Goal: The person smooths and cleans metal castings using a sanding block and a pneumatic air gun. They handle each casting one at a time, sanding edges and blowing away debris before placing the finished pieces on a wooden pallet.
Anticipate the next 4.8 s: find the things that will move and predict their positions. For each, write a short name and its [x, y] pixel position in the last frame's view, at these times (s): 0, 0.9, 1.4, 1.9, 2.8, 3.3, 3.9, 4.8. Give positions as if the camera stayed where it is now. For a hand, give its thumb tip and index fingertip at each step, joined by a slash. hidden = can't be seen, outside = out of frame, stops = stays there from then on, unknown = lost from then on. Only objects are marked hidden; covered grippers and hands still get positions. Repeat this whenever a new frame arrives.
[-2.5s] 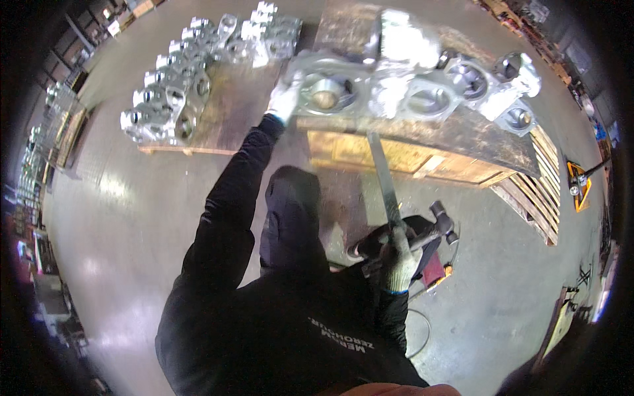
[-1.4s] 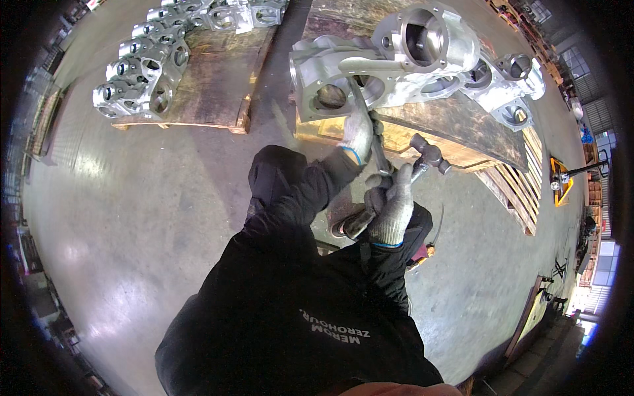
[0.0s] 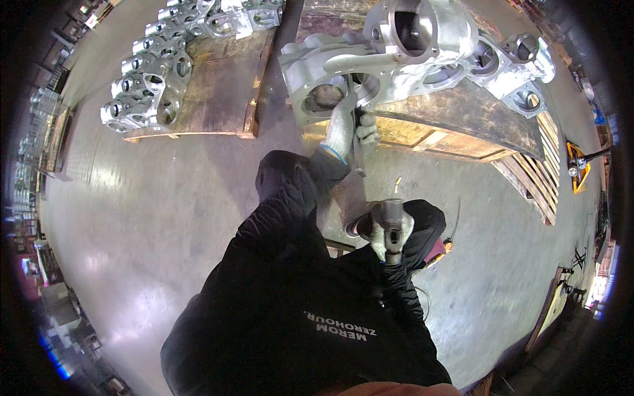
flat steel chisel: [355, 126] [346, 122] [343, 123] [342, 121] [344, 117] [339, 117] stops
ball-peen hammer: [390, 222] [365, 209] [347, 234] [336, 232] [344, 196] [332, 248] [330, 230] [339, 201]
left hand: [354, 91]/[364, 109] [346, 89]/[359, 110] [342, 93]/[352, 113] [342, 93]/[350, 116] [342, 88]/[352, 110] [341, 91]/[347, 111] [339, 90]/[344, 111] [340, 89]/[344, 107]
right hand: [374, 219]/[380, 214] [356, 209]/[363, 202] [343, 214]/[350, 204] [341, 218]/[342, 209] [357, 205]/[360, 193] [342, 228]/[341, 216] [340, 215]/[341, 204] [342, 202]/[347, 192]

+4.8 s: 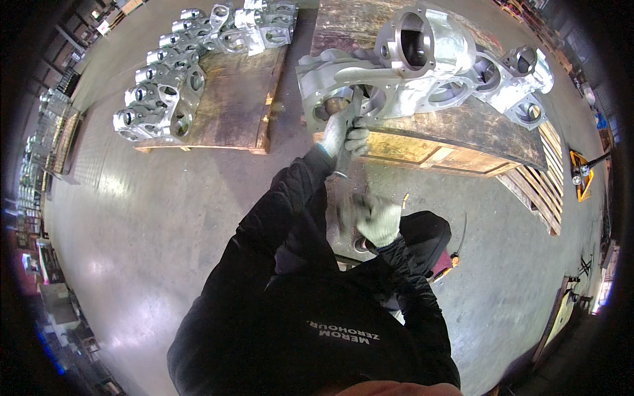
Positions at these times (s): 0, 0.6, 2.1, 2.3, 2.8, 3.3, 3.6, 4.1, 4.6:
flat steel chisel: [349, 132] [346, 132] [366, 138] [368, 134] [358, 131] [354, 125] [352, 124] [352, 124] [365, 124]
ball-peen hammer: [352, 214] [341, 239] [377, 212] [366, 269] [352, 214] [327, 269] [326, 262] [348, 201] [347, 272]
left hand: [353, 107]/[357, 124] [350, 103]/[353, 125] [368, 124]/[368, 145] [370, 119]/[372, 138] [366, 109]/[368, 130] [363, 108]/[362, 127] [359, 106]/[360, 123] [360, 103]/[358, 120] [364, 113]/[371, 123]
right hand: [355, 215]/[359, 205] [344, 220]/[347, 209] [369, 227]/[374, 230] [357, 251]/[367, 244] [354, 223]/[363, 216] [333, 244]/[341, 236] [330, 248]/[337, 231] [354, 214]/[361, 203] [347, 231]/[349, 222]

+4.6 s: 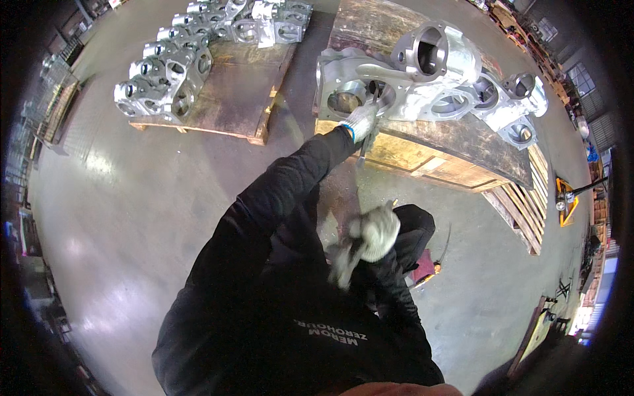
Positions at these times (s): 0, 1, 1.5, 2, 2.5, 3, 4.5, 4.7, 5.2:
flat steel chisel: [371, 124] [368, 122] [369, 126] [372, 124] [371, 118] [369, 118] [372, 115] [372, 114] [364, 113]
ball-peen hammer: [348, 257] [356, 203] [354, 231] [351, 234] [363, 179] [339, 246] [359, 204] [364, 193] [391, 195]
left hand: [371, 113]/[377, 124] [374, 104]/[376, 118] [371, 110]/[376, 123] [378, 108]/[381, 116] [374, 104]/[378, 117] [378, 98]/[377, 112] [380, 95]/[379, 107] [380, 91]/[381, 105] [369, 87]/[369, 101]
right hand: [350, 218]/[354, 209] [361, 206]/[363, 200] [353, 209]/[361, 206] [346, 217]/[350, 207] [362, 190]/[372, 185] [341, 203]/[348, 194] [354, 194]/[360, 180] [361, 187]/[368, 179] [384, 194]/[385, 185]

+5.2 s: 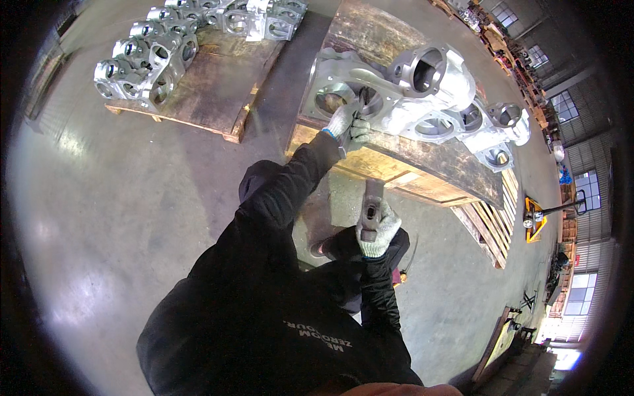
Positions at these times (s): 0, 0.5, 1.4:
ball-peen hammer: [371, 212] [355, 212] [347, 219]
right hand: [364, 211]/[366, 201] [335, 223]/[349, 202] [337, 226]/[347, 211]

